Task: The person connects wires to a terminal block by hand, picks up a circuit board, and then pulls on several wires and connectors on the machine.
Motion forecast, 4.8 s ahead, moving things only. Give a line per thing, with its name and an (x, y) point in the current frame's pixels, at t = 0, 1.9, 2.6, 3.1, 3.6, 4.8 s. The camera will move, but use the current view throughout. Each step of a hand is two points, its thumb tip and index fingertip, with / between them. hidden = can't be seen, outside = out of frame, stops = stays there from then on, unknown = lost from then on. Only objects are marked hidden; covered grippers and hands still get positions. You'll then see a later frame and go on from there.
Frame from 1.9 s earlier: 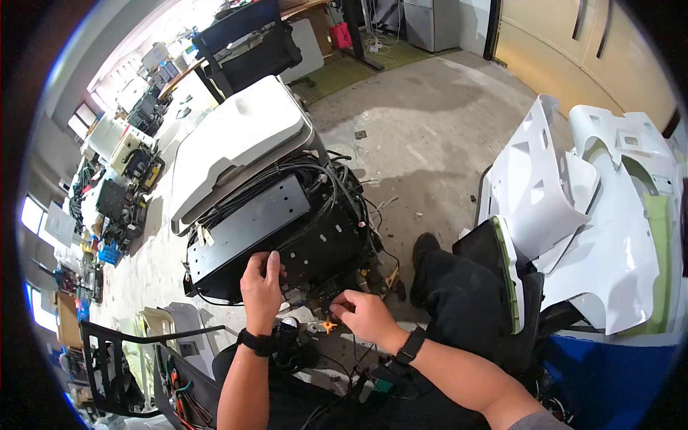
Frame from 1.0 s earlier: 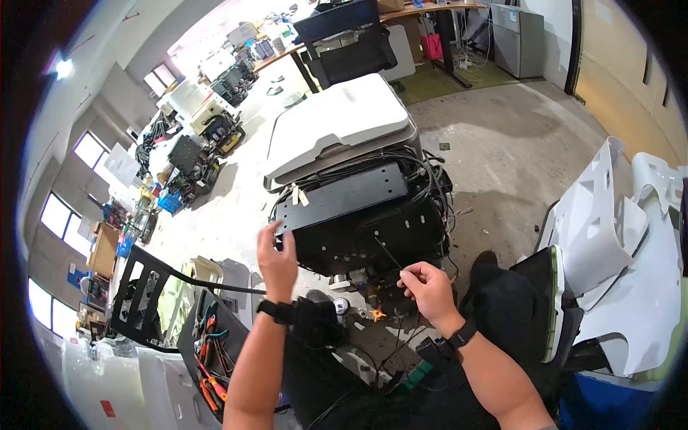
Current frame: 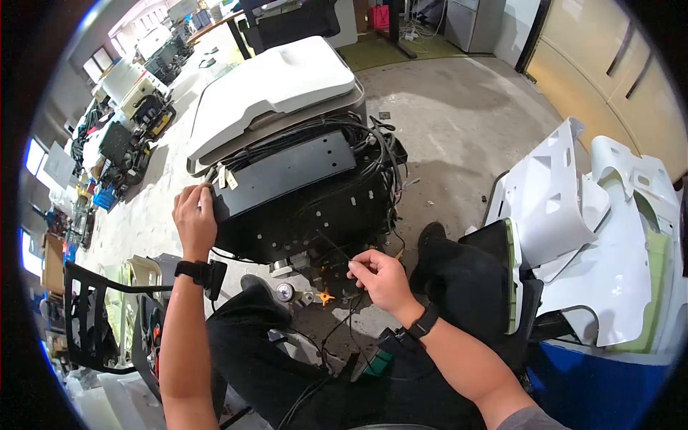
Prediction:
small black hex key: (335, 247) (348, 234) (360, 232) (355, 235) (371, 238) (352, 239)
left hand: (206, 191)/(209, 187) (304, 224)/(297, 229) (279, 217)/(278, 193) (276, 223)/(277, 193) (287, 257)/(288, 245) (216, 247)/(214, 239)
right hand: (351, 265)/(351, 265) (367, 254)/(364, 256) (376, 253)/(373, 257) (371, 256)/(369, 259) (380, 252)/(379, 254) (361, 257)/(360, 259)

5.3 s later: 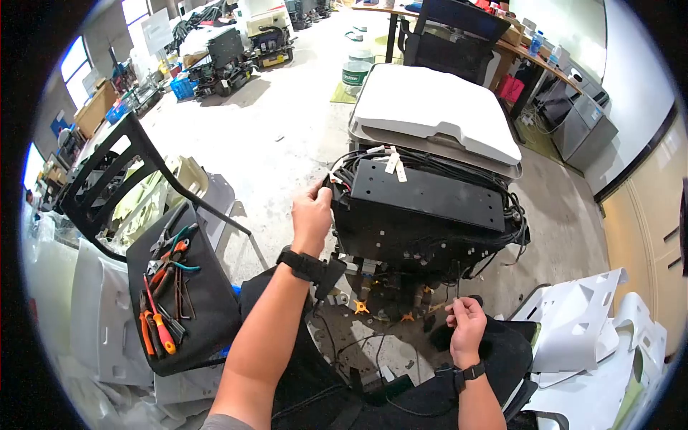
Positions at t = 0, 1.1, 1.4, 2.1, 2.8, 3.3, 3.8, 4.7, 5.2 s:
small black hex key: (458, 282) hidden hidden hidden hidden hidden (220, 281) hidden hidden
left hand: (326, 192)/(330, 180) (322, 207)/(330, 187) (326, 210)/(335, 190) (328, 237)/(327, 212) (333, 264)/(340, 266) (409, 308)/(412, 303) (210, 279)/(218, 277) (206, 287)/(206, 280) (315, 232)/(314, 220)
right hand: (457, 300)/(455, 301) (502, 257)/(497, 253) (507, 248)/(502, 245) (509, 237)/(503, 233) (500, 275)/(494, 275) (415, 314)/(411, 314) (405, 309)/(403, 311) (404, 309)/(403, 309) (399, 306)/(397, 313)

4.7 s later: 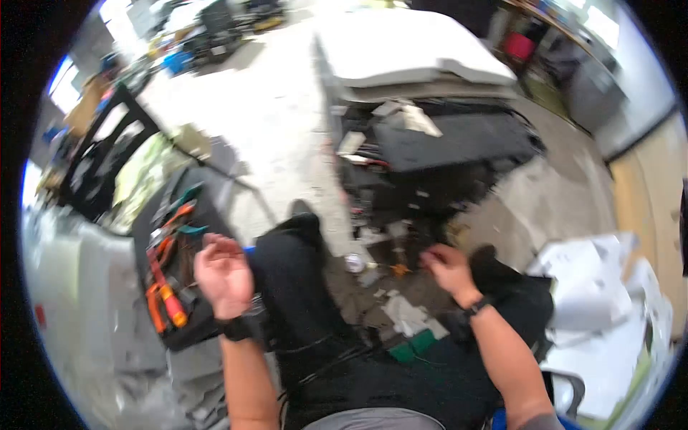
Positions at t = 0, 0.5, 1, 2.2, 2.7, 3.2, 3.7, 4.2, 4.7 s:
left hand: (211, 245)/(211, 236) (328, 172)/(327, 160) (303, 196)/(305, 180) (301, 204)/(298, 184) (301, 206)/(296, 185) (311, 200)/(308, 182) (303, 200)/(305, 184) stops
right hand: (426, 255)/(425, 255) (417, 256)/(415, 263) (395, 243)/(396, 242) (409, 234)/(401, 239) (408, 232)/(401, 240) (402, 233)/(401, 240) (398, 239)/(395, 240) (403, 237)/(401, 238) (397, 241)/(399, 238)

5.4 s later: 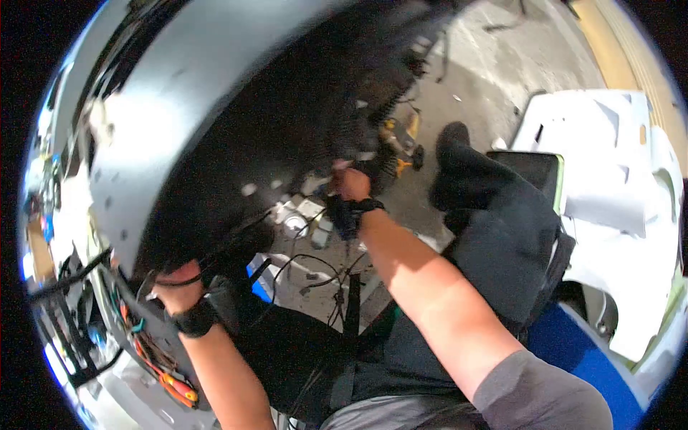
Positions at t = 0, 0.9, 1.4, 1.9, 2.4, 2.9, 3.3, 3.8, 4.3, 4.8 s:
black cable with white connector: (177, 282) (196, 255) (134, 333) (130, 350) (124, 393) (129, 400) (132, 402) (132, 394) (149, 401) (168, 413)
wire bundle with white label: hidden (114, 216) (111, 220) (121, 210) (126, 209) (122, 203) (118, 205) (119, 203) (130, 197) (152, 225)
left hand: (167, 244)/(160, 222) (124, 251)/(126, 232) (125, 252)/(119, 233) (140, 234)/(117, 227) (144, 236)/(129, 222) (145, 235)/(129, 219) (144, 238)/(125, 221) (137, 230)/(123, 216) (149, 226)/(138, 210) (171, 250)/(152, 239)
right hand: (330, 175)/(336, 178) (288, 224)/(288, 211) (190, 286)/(209, 283) (209, 281)/(236, 289) (214, 320)/(238, 316) (230, 331)/(242, 314) (232, 316)/(242, 307) (240, 308)/(251, 302) (257, 329)/(272, 312) (321, 322)/(327, 310)

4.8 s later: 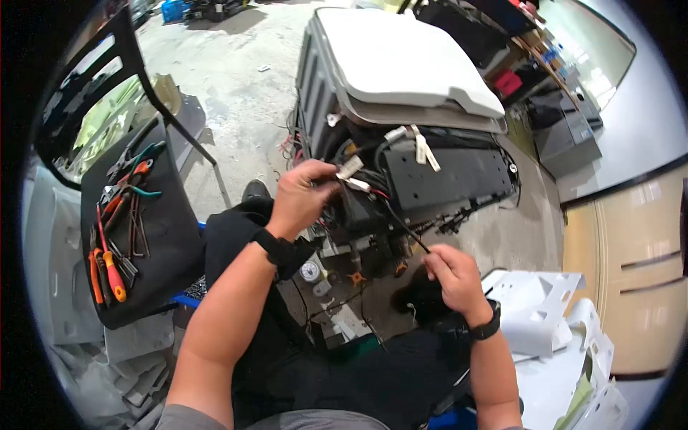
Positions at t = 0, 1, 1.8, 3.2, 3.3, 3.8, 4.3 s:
black cable with white connector: (405, 227) (402, 231) (396, 230) stops
wire bundle with white label: (349, 168) (358, 176) (374, 170) (359, 157) (358, 158) (357, 164) (361, 158)
left hand: (337, 187)/(336, 171) (337, 190)/(344, 174) (348, 177)/(357, 153) (350, 169)/(350, 171) (350, 170)/(348, 170) (359, 187)/(354, 179) (339, 168)/(341, 170)
right hand: (431, 257)/(426, 259) (408, 259)/(403, 261) (399, 261)/(393, 258) (406, 271)/(403, 265) (403, 272)/(401, 264) (401, 276)/(401, 265) (410, 276)/(409, 268)

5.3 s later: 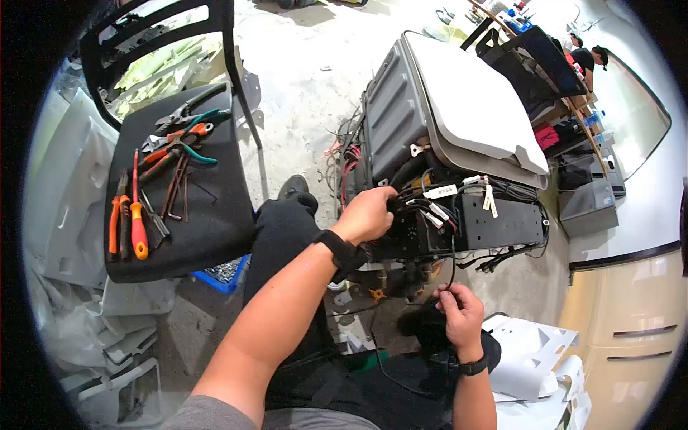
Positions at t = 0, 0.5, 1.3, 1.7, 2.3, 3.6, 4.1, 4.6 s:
long rusty hex key: (177, 188) (177, 188) (177, 188) (177, 188) (180, 178) (507, 234) (481, 230) (474, 228)
left hand: (388, 215)/(394, 197) (439, 155)/(444, 130) (174, 222)/(174, 210) (145, 247)/(146, 241) (191, 211)/(183, 202) (472, 235)/(478, 227) (466, 235)/(467, 226) (461, 233)/(464, 222)
right hand: (445, 293)/(442, 289) (433, 294)/(432, 287) (436, 297)/(434, 291) (433, 286)/(431, 281) (446, 292)/(444, 283) (549, 234)/(549, 215) (502, 226)/(502, 222) (494, 224)/(494, 221)

